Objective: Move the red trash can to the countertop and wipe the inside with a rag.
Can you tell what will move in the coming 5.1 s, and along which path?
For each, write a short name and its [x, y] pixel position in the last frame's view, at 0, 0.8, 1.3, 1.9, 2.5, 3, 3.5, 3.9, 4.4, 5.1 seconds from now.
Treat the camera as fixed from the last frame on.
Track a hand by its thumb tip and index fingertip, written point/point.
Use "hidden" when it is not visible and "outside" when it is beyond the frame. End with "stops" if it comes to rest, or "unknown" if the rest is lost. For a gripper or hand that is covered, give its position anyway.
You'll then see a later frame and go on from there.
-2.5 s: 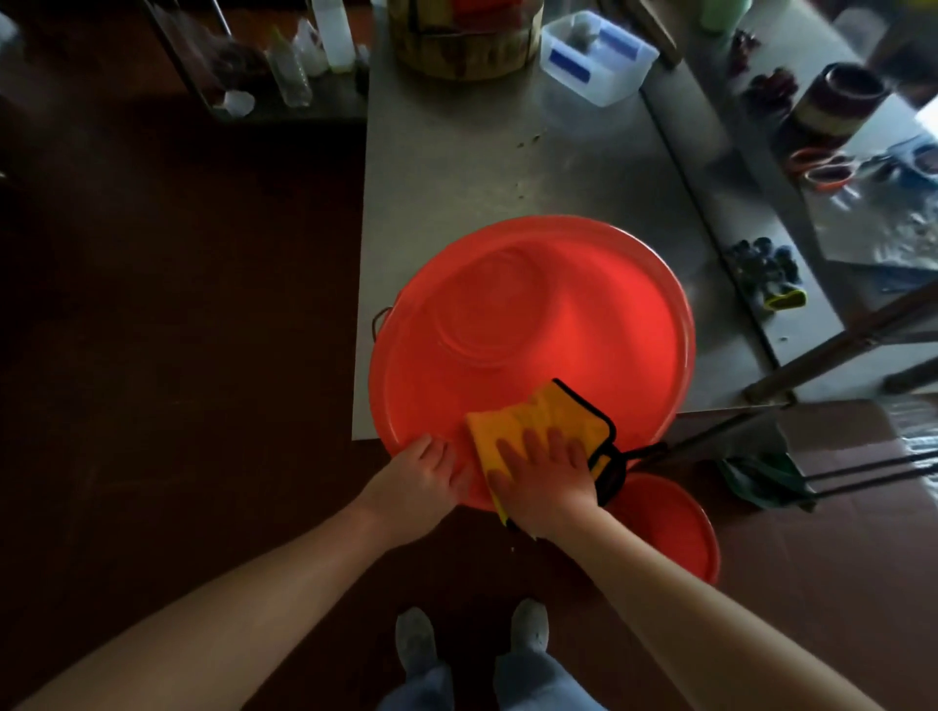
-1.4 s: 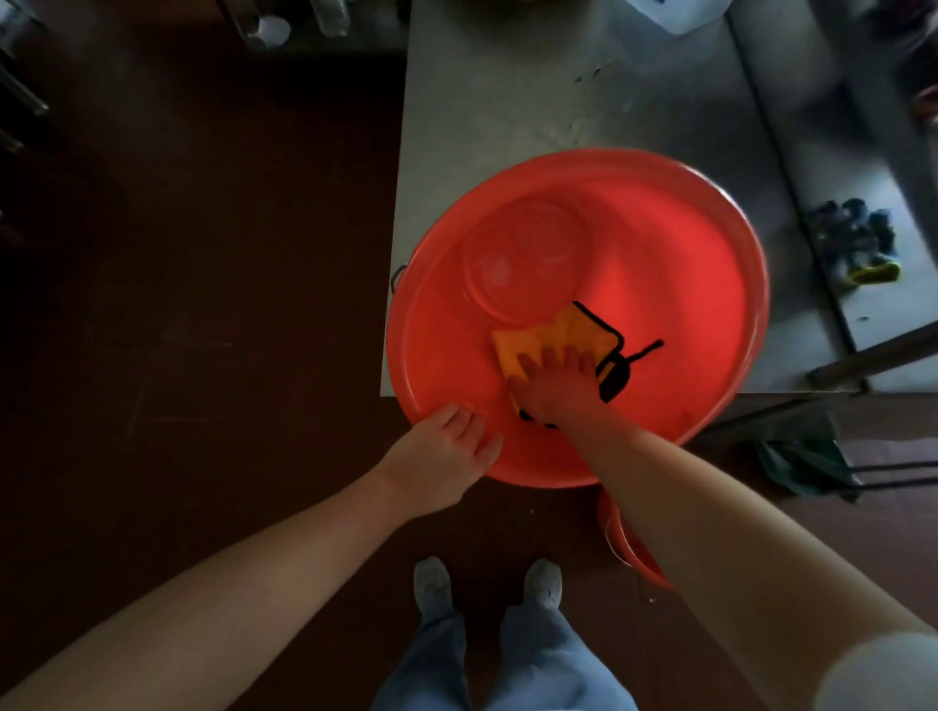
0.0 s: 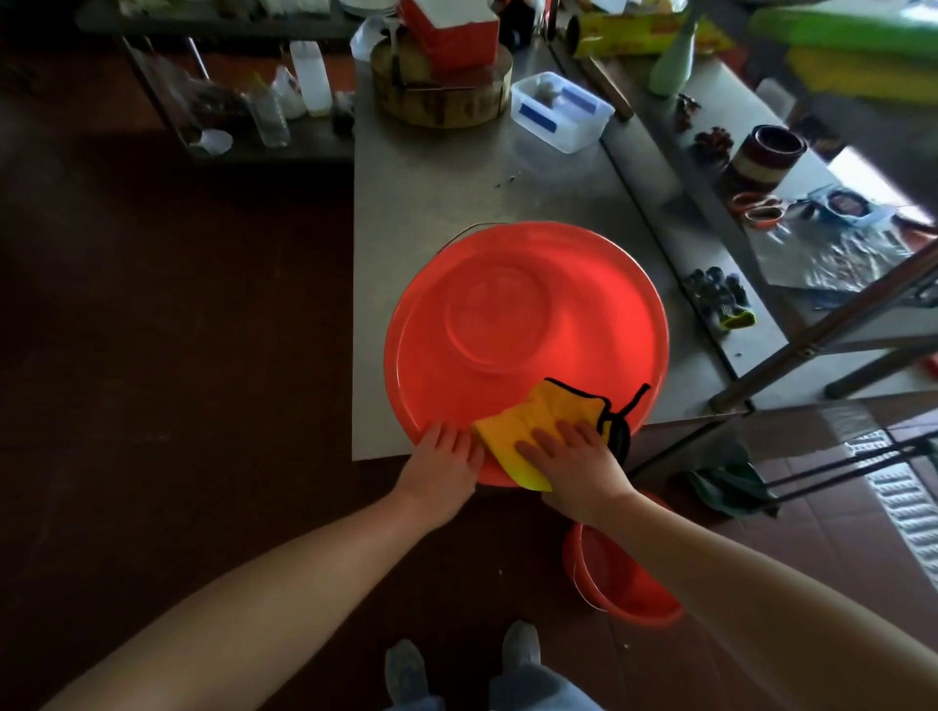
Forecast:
red plastic bucket: [526, 352] [545, 366] [553, 370] [555, 375] [540, 382] [541, 376] [548, 377] [534, 369] [545, 371] [543, 365]
yellow rag with black trim: [548, 428] [532, 386] [539, 396] [581, 374] [580, 400] [552, 434] [588, 420] [557, 443] [534, 405] [539, 411]
left hand: [468, 477]/[469, 437] [485, 484]/[485, 469] [487, 488]/[487, 467] [490, 494]/[487, 468] [481, 496]/[482, 475] [481, 488]/[478, 471] [477, 481]/[483, 458] [459, 481]/[452, 475] [472, 486]/[471, 463] [472, 475]/[470, 461]
right hand: [550, 505]/[523, 447] [495, 404]/[507, 382] [495, 420]/[506, 396] [556, 429]/[563, 416] [550, 437]/[554, 408] [512, 463]/[520, 435] [543, 463]/[550, 432] [513, 471]/[524, 441] [500, 428]/[507, 407] [500, 439]/[508, 416]

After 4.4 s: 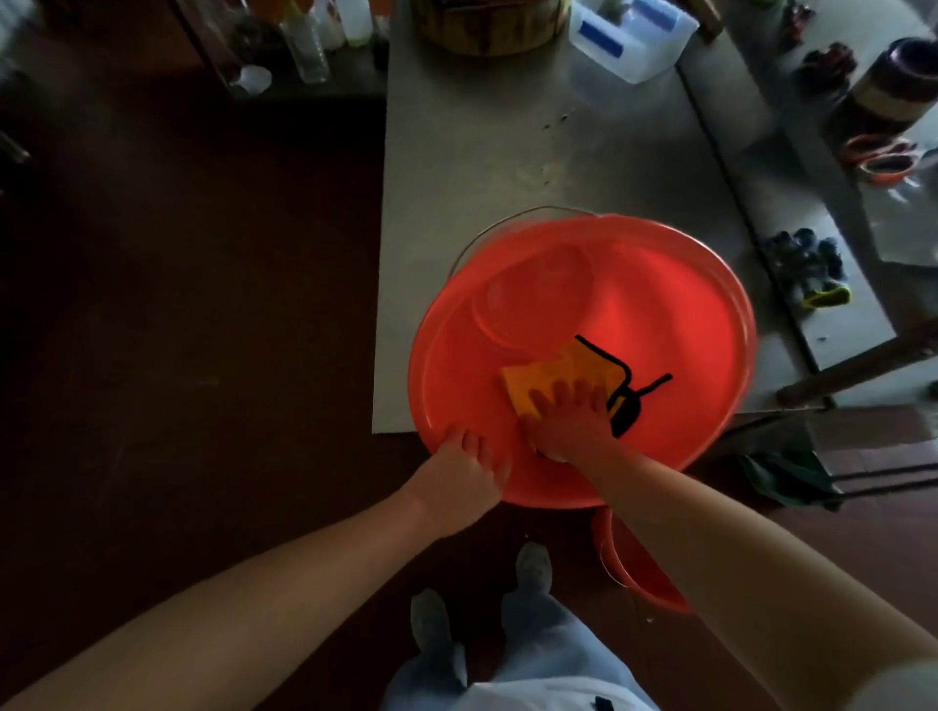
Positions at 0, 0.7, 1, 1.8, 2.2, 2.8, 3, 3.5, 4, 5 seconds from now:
red plastic bucket: [580, 358] [578, 352] [579, 360] [577, 345] [578, 331] [560, 330] [544, 334] [543, 326] [562, 313] [584, 332]
yellow rag with black trim: [567, 390] [571, 399] [576, 442] [566, 373] [565, 362] [563, 423] [568, 418] [572, 407] [580, 397] [582, 332]
left hand: [489, 480]/[490, 454] [489, 470]/[489, 452] [466, 463]/[470, 457] [485, 460]/[497, 436] [493, 456]/[504, 431] [457, 440]/[464, 424] [414, 417]/[430, 412] [459, 462]/[472, 405] [448, 412]/[455, 388] [491, 467]/[499, 433]
right hand: [526, 414]/[536, 390] [525, 428]/[536, 400] [527, 473]/[542, 436] [528, 402]/[539, 382] [526, 397]/[538, 373] [530, 503]/[532, 427] [562, 495]/[537, 431] [586, 491]/[555, 433] [582, 471]/[555, 407] [549, 361]/[554, 354]

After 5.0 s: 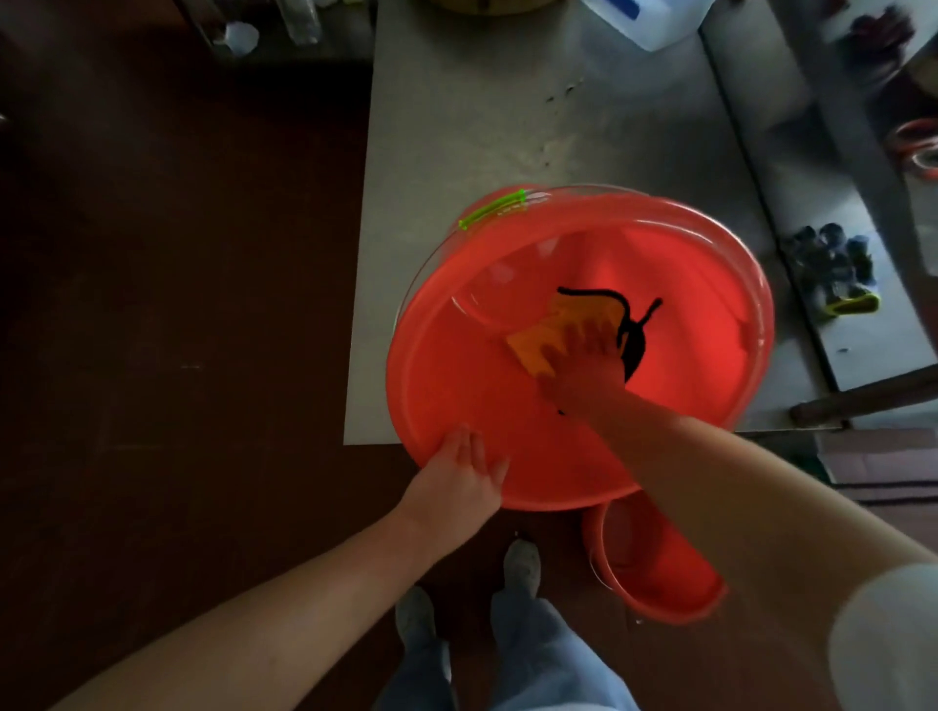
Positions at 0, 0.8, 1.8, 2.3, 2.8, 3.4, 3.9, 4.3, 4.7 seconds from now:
red plastic bucket: [577, 346] [561, 342] [556, 367] [559, 378] [569, 384] [553, 373] [543, 360] [538, 351] [573, 359]
yellow rag with black trim: [576, 340] [582, 337] [587, 388] [612, 368] [548, 427] [562, 441] [593, 440] [563, 460] [554, 391]
left hand: [466, 496]/[477, 457] [468, 493]/[475, 465] [480, 500]/[492, 455] [482, 509]/[500, 462] [453, 532]/[462, 486] [465, 509]/[468, 483] [475, 502]/[478, 473] [479, 503]/[478, 469] [470, 503]/[479, 474]
right hand: [538, 374]/[546, 362] [540, 374]/[552, 341] [538, 435]/[548, 400] [571, 416]/[574, 385] [501, 451]/[515, 412] [508, 475]/[526, 433] [529, 483]/[546, 443] [513, 487]/[529, 453] [508, 415]/[520, 382]

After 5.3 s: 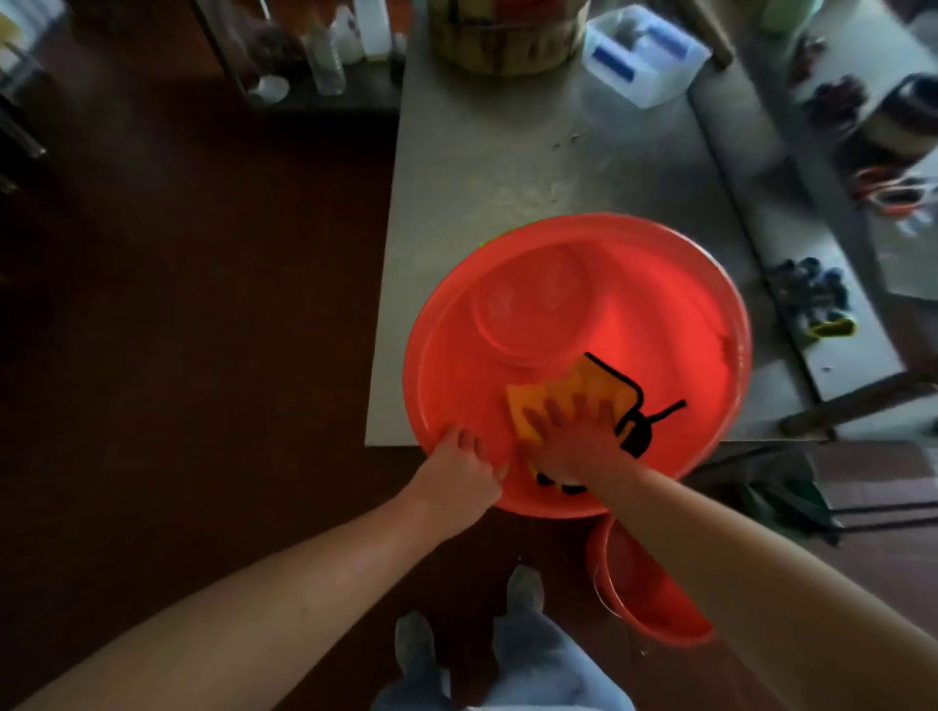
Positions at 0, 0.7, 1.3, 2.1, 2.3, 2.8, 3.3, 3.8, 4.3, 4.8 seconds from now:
red plastic bucket: [576, 364] [585, 364] [587, 362] [566, 331] [560, 324] [588, 322] [610, 362] [626, 387] [605, 383] [584, 385]
yellow rag with black trim: [575, 415] [568, 401] [585, 408] [597, 426] [589, 422] [590, 427] [593, 449] [582, 403] [555, 409] [622, 395]
left hand: [479, 478]/[483, 464] [481, 486]/[488, 465] [481, 474]/[489, 455] [418, 376]/[443, 375] [423, 422]/[439, 402] [451, 403]/[468, 396] [494, 465]/[499, 437] [480, 491]/[488, 467] [481, 494]/[492, 463] [487, 490]/[498, 460]
right hand: [523, 444]/[531, 410] [520, 421]/[526, 395] [538, 435]/[542, 405] [588, 500]/[563, 439] [582, 492]/[564, 437] [589, 492]/[561, 425] [544, 462]/[553, 437] [538, 405]/[541, 396] [508, 406]/[521, 386] [572, 435]/[584, 419]

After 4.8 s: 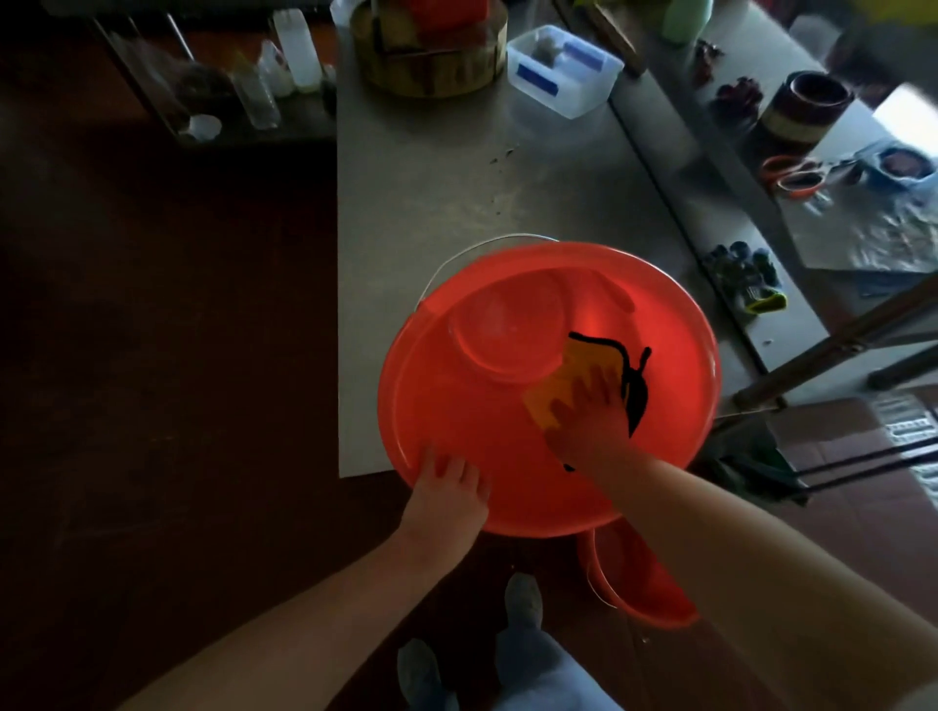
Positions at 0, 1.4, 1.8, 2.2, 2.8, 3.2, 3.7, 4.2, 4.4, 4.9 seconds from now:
red plastic bucket: [548, 387] [552, 374] [556, 368] [585, 372] [566, 373] [548, 367] [573, 361] [571, 359] [564, 356] [535, 350]
yellow rag with black trim: [586, 391] [596, 433] [565, 445] [549, 400] [556, 440] [558, 465] [546, 396] [548, 417] [553, 439] [548, 437]
left hand: [467, 504]/[474, 472] [480, 494]/[483, 480] [471, 478]/[477, 456] [461, 500]/[461, 485] [468, 475]/[471, 459] [466, 479]/[473, 458] [452, 503]/[458, 484] [465, 472]/[467, 454] [445, 455]/[447, 449] [375, 400]/[379, 389]
right hand: [544, 437]/[554, 419] [549, 481]/[558, 448] [516, 468]/[530, 442] [504, 417]/[515, 393] [510, 463]/[518, 433] [510, 488]/[520, 454] [504, 416]/[515, 411] [506, 447]/[512, 414] [513, 488]/[519, 437] [571, 513]/[529, 451]

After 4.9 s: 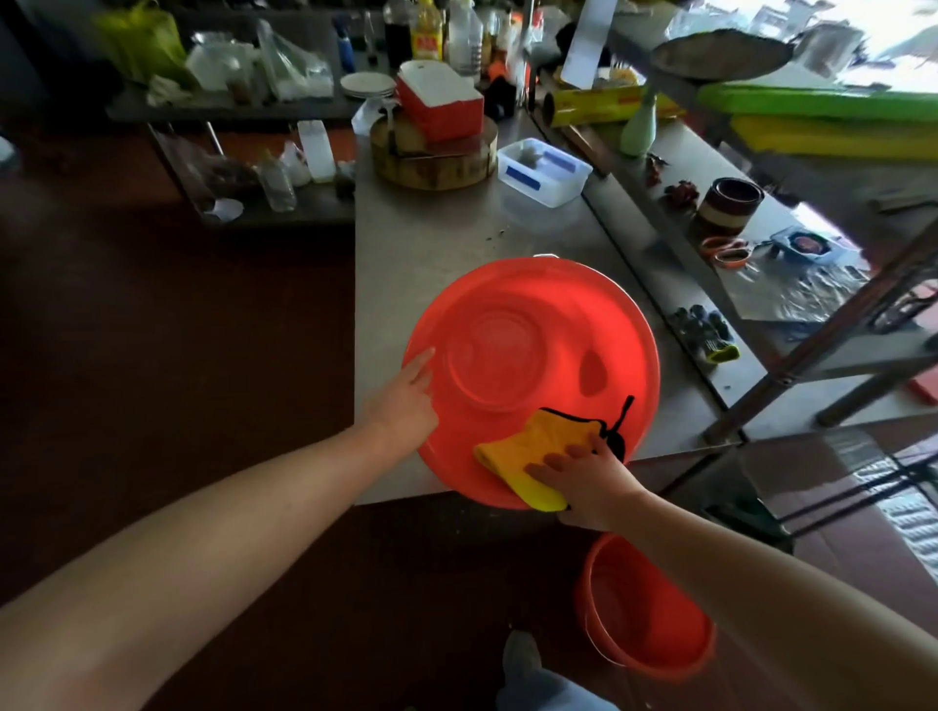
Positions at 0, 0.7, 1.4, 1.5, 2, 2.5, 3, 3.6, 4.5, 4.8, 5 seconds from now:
red plastic bucket: [531, 380] [571, 401] [580, 396] [578, 395] [564, 388] [545, 386] [552, 389] [560, 372] [553, 370] [558, 372] [563, 364]
yellow rag with black trim: [544, 454] [551, 462] [556, 419] [536, 426] [571, 401] [561, 432] [570, 464] [547, 412] [573, 448] [561, 425] [554, 406]
left hand: [399, 420]/[401, 413] [491, 491]/[494, 468] [500, 507]/[504, 477] [497, 506]/[500, 482] [506, 486]/[516, 459] [493, 492]/[509, 464] [485, 486]/[492, 473] [495, 474]/[509, 451] [482, 460]/[506, 455] [484, 460]/[514, 447] [487, 455]/[511, 442]
right hand: [565, 520]/[528, 468] [519, 473]/[520, 455] [514, 420]/[521, 414] [491, 422]/[501, 411] [545, 424]/[548, 409] [536, 450]/[539, 433] [537, 488]/[539, 463] [508, 427]/[523, 444] [546, 472]/[545, 449] [533, 447]/[534, 429] [535, 428]/[528, 416]

